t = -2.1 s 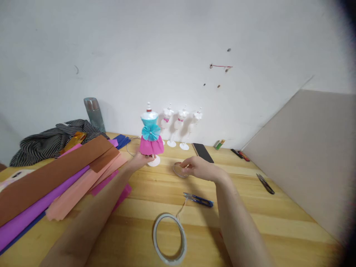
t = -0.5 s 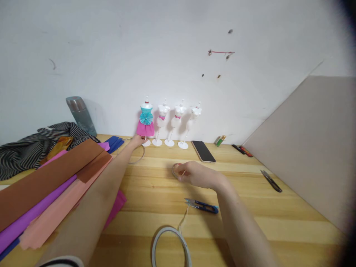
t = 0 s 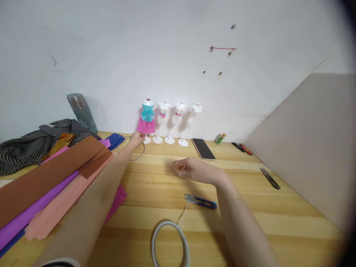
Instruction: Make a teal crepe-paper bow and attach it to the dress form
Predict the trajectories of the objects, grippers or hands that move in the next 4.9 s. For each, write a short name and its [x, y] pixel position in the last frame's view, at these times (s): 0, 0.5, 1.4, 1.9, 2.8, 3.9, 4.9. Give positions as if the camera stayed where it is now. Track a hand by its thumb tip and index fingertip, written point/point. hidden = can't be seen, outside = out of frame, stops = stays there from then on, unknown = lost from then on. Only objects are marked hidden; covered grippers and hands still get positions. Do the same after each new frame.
blue-handled thread snips: [201, 202] [201, 202] [198, 202] [199, 199] [154, 214] [185, 189] [208, 192]
left hand: [147, 136]/[145, 134] [134, 133]/[133, 131] [167, 219]/[156, 231] [152, 206]/[155, 218] [134, 193]/[147, 198] [148, 197]/[143, 206] [208, 230]/[197, 239]
right hand: [182, 174]/[181, 179] [198, 182]/[180, 174] [205, 211]/[196, 205] [206, 204]/[200, 204] [165, 219]/[161, 230] [194, 194]/[190, 199] [217, 202]/[212, 203]

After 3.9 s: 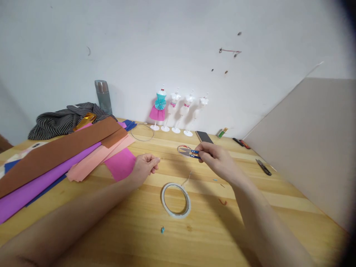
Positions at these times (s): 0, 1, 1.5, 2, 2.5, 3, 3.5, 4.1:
blue-handled thread snips: [192, 154] [213, 147] [227, 148] [209, 148] [199, 150] [194, 152] [188, 161] [187, 163]
long brown crepe paper: [64, 149] [64, 149] [64, 149] [64, 149] [64, 149] [64, 149] [64, 149] [58, 155]
small magenta crepe paper square: [121, 164] [121, 164] [121, 164] [121, 164] [121, 164] [124, 166] [132, 180] [132, 180]
left hand: [162, 159]/[157, 166] [209, 179]/[200, 183] [239, 195]/[235, 193] [178, 157]/[167, 165] [113, 133]/[111, 133] [131, 150]/[129, 146] [124, 140]/[124, 140] [105, 137]/[103, 132]
right hand: [200, 154]/[196, 158] [218, 148]/[214, 150] [234, 149]/[229, 149] [218, 150]/[214, 153] [206, 152]/[203, 155] [202, 153]/[199, 157] [197, 161]/[197, 165] [195, 163]/[193, 167]

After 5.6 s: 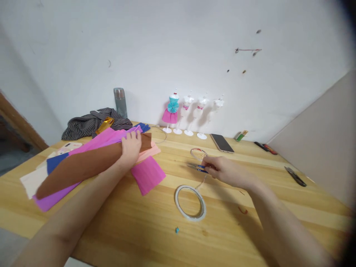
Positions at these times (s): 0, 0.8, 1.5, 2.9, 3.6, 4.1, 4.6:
blue-handled thread snips: [200, 168] [207, 159] [202, 165] [196, 173] [206, 160] [202, 163] [200, 164]
long brown crepe paper: [95, 162] [111, 176] [128, 186] [142, 194] [137, 171] [111, 167] [88, 163]
left hand: [136, 142]/[139, 131] [154, 154]/[155, 155] [184, 188]/[176, 191] [168, 159]/[168, 149] [154, 156]/[159, 152] unknown
right hand: [208, 168]/[207, 172] [213, 165]/[210, 164] [190, 159]/[193, 170] [190, 176]/[196, 181] [197, 162]/[196, 166] [193, 165]/[194, 169] [193, 167]/[192, 170]

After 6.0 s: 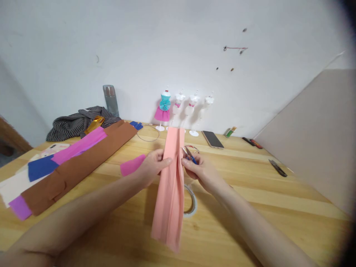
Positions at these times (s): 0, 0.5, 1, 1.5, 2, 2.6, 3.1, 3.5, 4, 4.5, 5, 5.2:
blue-handled thread snips: [190, 156] [186, 158] [189, 155] [186, 160] [190, 155] [194, 152] [196, 156] [186, 177] [210, 166] [218, 150] [230, 143] [228, 146]
white double-sided tape roll: [187, 201] [187, 201] [187, 201] [187, 201] [187, 201] [187, 201] [187, 201] [187, 201] [187, 201] [195, 182] [189, 165] [189, 168]
folded peach crepe paper: [171, 182] [173, 185] [169, 178] [169, 186] [170, 183] [169, 178] [160, 177] [135, 158] [121, 160] stops
left hand: [177, 158]/[176, 156] [181, 169]/[181, 166] [175, 163]/[180, 163] [176, 161]/[183, 161] [172, 157]/[179, 158] [166, 151]/[175, 156] [172, 156]/[172, 160] [154, 149]/[152, 142] [173, 179]/[173, 182] [182, 188]/[181, 192] [175, 163]/[174, 174] [173, 161]/[170, 174]
right hand: [180, 159]/[188, 168] [177, 162]/[183, 166] [181, 156]/[185, 164] [176, 164]/[185, 171] [181, 157]/[189, 165] [183, 156]/[191, 161] [185, 161]/[180, 157] [186, 181]/[190, 184] [210, 168]/[216, 173] [205, 149]/[212, 157] [213, 140]/[207, 152] [209, 144]/[207, 155]

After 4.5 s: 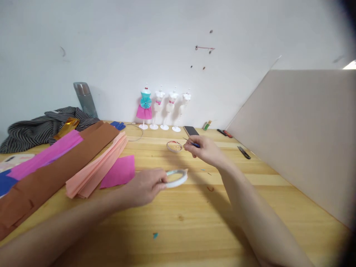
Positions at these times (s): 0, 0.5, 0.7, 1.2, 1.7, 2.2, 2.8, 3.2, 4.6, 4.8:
blue-handled thread snips: [194, 144] [203, 136] [201, 139] [181, 159] [187, 150] [187, 148] [208, 136] [200, 146] [179, 152] [179, 152]
white double-sided tape roll: [173, 178] [164, 162] [165, 165] [155, 164] [164, 147] [167, 145] [184, 142] [183, 138] [167, 142] [168, 142]
left hand: [165, 185]/[164, 189] [156, 161]/[156, 172] [153, 159]/[153, 173] [145, 153]/[146, 169] [158, 165]/[159, 167] [159, 167]/[165, 173] [143, 155]/[138, 159] [145, 157]/[141, 163] [163, 173]/[157, 181] [162, 174]/[156, 180]
right hand: [183, 144]/[189, 151] [188, 135]/[185, 147] [185, 139]/[185, 150] [172, 168]/[170, 178] [175, 147]/[177, 158] [177, 147]/[180, 157] [197, 139]/[198, 147] [191, 141]/[191, 148] [167, 149]/[165, 154] [168, 149]/[166, 154]

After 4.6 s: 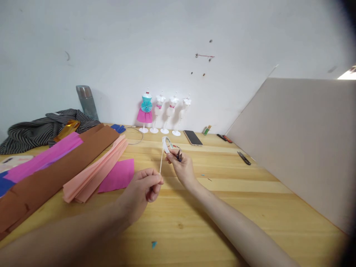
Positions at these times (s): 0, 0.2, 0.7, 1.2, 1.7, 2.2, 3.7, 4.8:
blue-handled thread snips: [179, 156] [180, 157] [179, 159] [178, 162] [177, 162] [177, 162] [196, 149] [198, 148]
white double-sided tape roll: [168, 146] [169, 146] [163, 148] [160, 151] [160, 154] [160, 155] [179, 142] [179, 144]
left hand: [164, 178]/[157, 186] [163, 179]/[156, 185] [169, 189]/[165, 195] [169, 189]/[165, 196] [157, 178]/[156, 187] [154, 173]/[152, 180] [159, 178]/[152, 186] [155, 177]/[149, 183]
right hand: [168, 153]/[165, 158] [168, 153]/[167, 159] [164, 157]/[161, 160] [161, 160]/[159, 159] [166, 158]/[166, 155] [165, 156]/[167, 151] [186, 138]/[189, 139] [188, 139]/[190, 139]

